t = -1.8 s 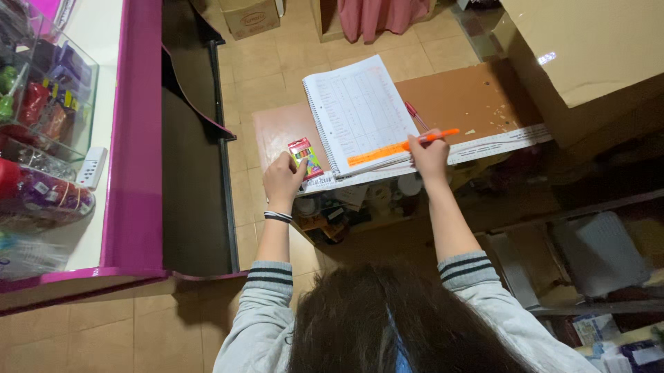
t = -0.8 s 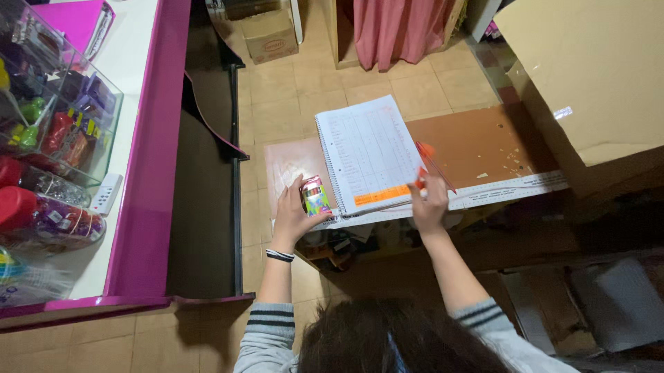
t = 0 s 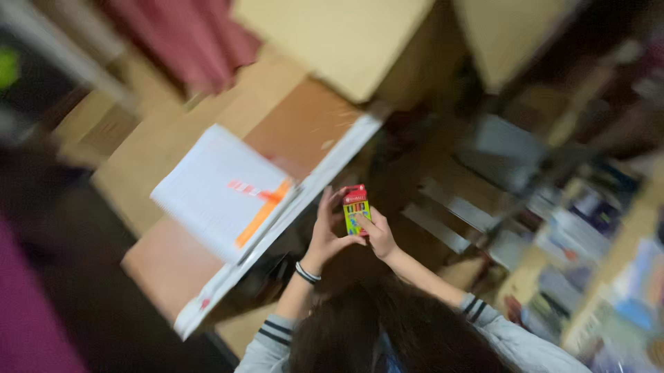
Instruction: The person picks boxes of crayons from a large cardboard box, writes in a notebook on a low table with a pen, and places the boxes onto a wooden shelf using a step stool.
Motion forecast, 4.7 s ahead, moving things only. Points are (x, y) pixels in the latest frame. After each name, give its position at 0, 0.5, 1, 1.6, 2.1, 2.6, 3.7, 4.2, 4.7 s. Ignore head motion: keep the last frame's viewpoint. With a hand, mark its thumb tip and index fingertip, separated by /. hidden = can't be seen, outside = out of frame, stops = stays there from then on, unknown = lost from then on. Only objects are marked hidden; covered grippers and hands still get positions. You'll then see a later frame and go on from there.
small red and yellow-green crayon box: (357, 210) (486, 149) (541, 71) (499, 133) (443, 191) (396, 245) (394, 250) (401, 224) hidden
gray metal step stool: (503, 161) (503, 161) (505, 144) (485, 181) (451, 224) (416, 268) (451, 253) stops
left hand: (367, 242)/(330, 186) (493, 147)/(483, 155) (541, 79)/(535, 83) (497, 139)/(482, 137) (436, 198)/(434, 194) (394, 254)/(392, 247) (392, 255)/(397, 246) (394, 231)/(392, 197) (458, 306)/(430, 292)
right hand: (358, 213)/(354, 212) (521, 168)/(510, 174) (601, 119)/(622, 121) (573, 172)/(599, 173) (520, 236)/(550, 240) (475, 293)/(507, 302) (472, 307)/(500, 307) (481, 294)/(485, 304) (473, 309)/(462, 298)

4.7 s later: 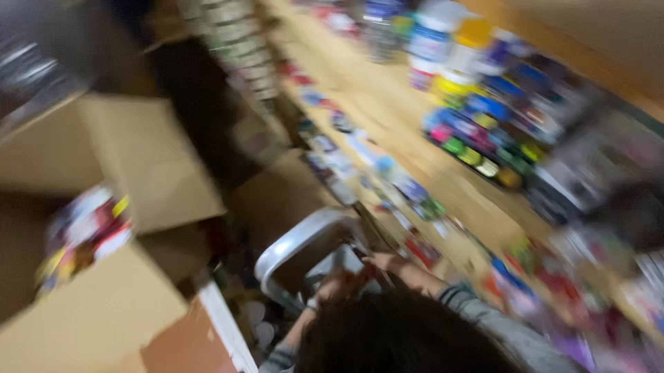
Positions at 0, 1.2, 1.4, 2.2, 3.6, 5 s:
small red and yellow-green crayon box: hidden (526, 259) (531, 253) (535, 253) hidden (517, 244)
gray metal step stool: (322, 264) (322, 264) (322, 264) (322, 264) (326, 283) (321, 260)
left hand: (365, 273)/(355, 286) (519, 264)/(522, 252) (519, 253)/(526, 240) (509, 253)/(520, 244) (267, 301)/(249, 302) (264, 255)/(264, 256)
right hand: (376, 249)/(369, 253) (531, 272)/(544, 271) (535, 262)/(544, 263) (536, 262)/(550, 264) (333, 226)/(338, 220) (330, 210)/(333, 213)

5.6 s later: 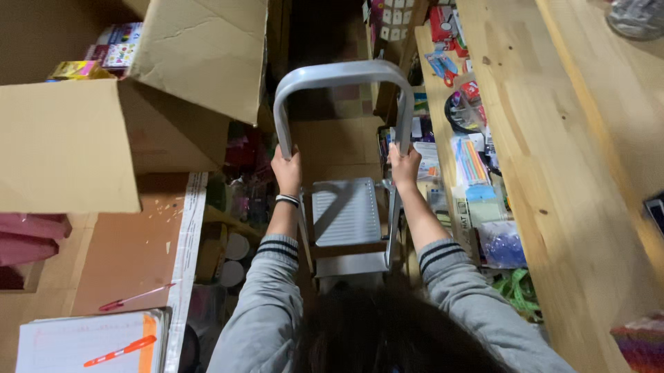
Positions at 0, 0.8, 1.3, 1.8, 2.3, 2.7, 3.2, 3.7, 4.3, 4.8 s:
gray metal step stool: (345, 197) (340, 139) (342, 123) (338, 91) (336, 74) stops
left hand: (294, 149)/(293, 150) (289, 83)/(287, 86) (293, 66)/(292, 74) (290, 29)/(284, 30) (290, 7)/(292, 8) (291, 12)/(289, 12) (292, 20)/(288, 20) outside/(286, 5) (336, 36)/(329, 38) outside
right hand: (392, 143)/(392, 152) (380, 85)/(380, 88) (384, 74)/(384, 73) (372, 35)/(373, 33) (370, 18)/(372, 18) (370, 29)/(371, 27) (369, 53)/(367, 56) (361, 11)/(370, 17) outside outside

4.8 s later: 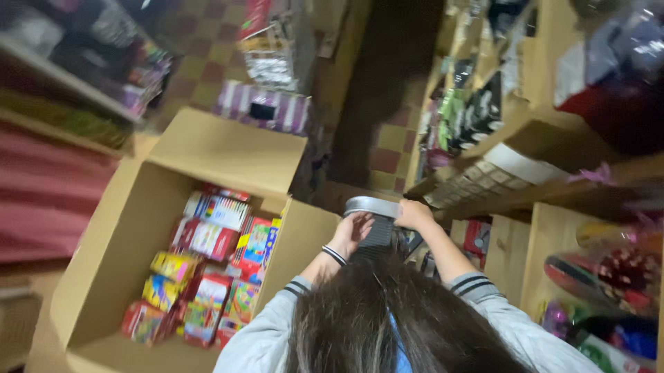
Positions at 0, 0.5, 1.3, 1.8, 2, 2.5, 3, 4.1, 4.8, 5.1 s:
small red and yellow-green crayon box: (182, 322) (182, 322) (182, 322) (174, 322) (172, 322) (175, 316) (162, 299) (368, 192) stops
left hand: (363, 212)/(368, 212) (251, 241)/(255, 234) (176, 339)/(176, 339) (182, 318)/(182, 319) (180, 318)/(181, 322) (184, 323)/(181, 321) (182, 304)/(178, 301) (359, 198)/(365, 182) (373, 208)/(366, 187) (372, 205)/(364, 189)
right hand: (390, 224)/(402, 214) (315, 215)/(307, 184) (194, 320)/(192, 311) (191, 326)/(183, 310) (189, 324)/(179, 312) (182, 330)/(178, 312) (171, 309)/(171, 302) (396, 209)/(399, 202) (398, 202)/(398, 207) (407, 204)/(403, 210)

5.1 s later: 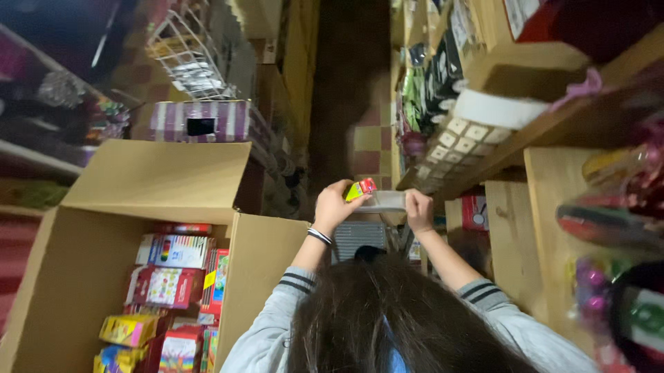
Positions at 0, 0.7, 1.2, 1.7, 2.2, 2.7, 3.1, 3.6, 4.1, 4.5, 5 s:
small red and yellow-green crayon box: (360, 190) (359, 200) (326, 258) outside outside outside outside outside outside outside outside
left hand: (368, 202)/(355, 186) (362, 210)/(355, 190) (328, 259)/(336, 250) outside outside outside outside outside outside outside outside
right hand: (408, 194)/(405, 202) (387, 206)/(402, 186) (405, 203)/(407, 190) (387, 255)/(399, 247) outside outside outside outside outside outside outside

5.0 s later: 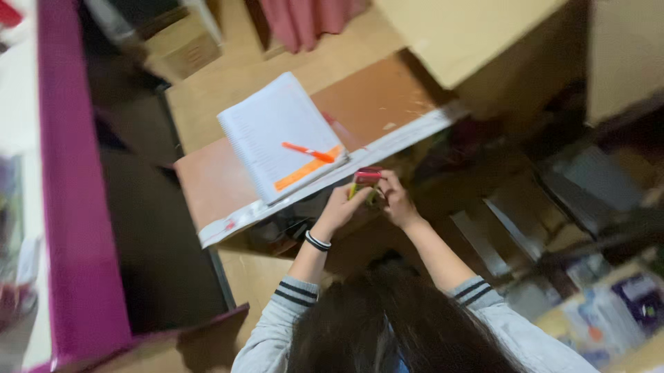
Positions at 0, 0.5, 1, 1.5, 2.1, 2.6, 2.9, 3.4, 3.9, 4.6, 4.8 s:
small red and yellow-green crayon box: (365, 184) (546, 159) outside outside (557, 197) (470, 237) (444, 236) (444, 238) (441, 241) (433, 289) (452, 296)
gray metal step stool: (586, 176) (586, 176) (587, 187) (580, 202) (523, 242) (468, 264) (450, 264) (451, 268) stops
left hand: (369, 192)/(370, 194) (558, 172)/(541, 164) outside outside/(649, 139) (547, 205)/(544, 200) (466, 247)/(470, 225) (439, 247)/(450, 209) (436, 250)/(447, 220) (438, 245)/(436, 238) (417, 275)/(411, 272) (440, 284)/(435, 281)
right hand: (373, 194)/(373, 179) (572, 212)/(578, 203) outside outside (637, 279)/(657, 290) (556, 318)/(577, 332) (518, 320)/(537, 337) (513, 322)/(533, 342) (507, 332)/(502, 340) (540, 353)/(532, 333) (539, 335)/(538, 339)

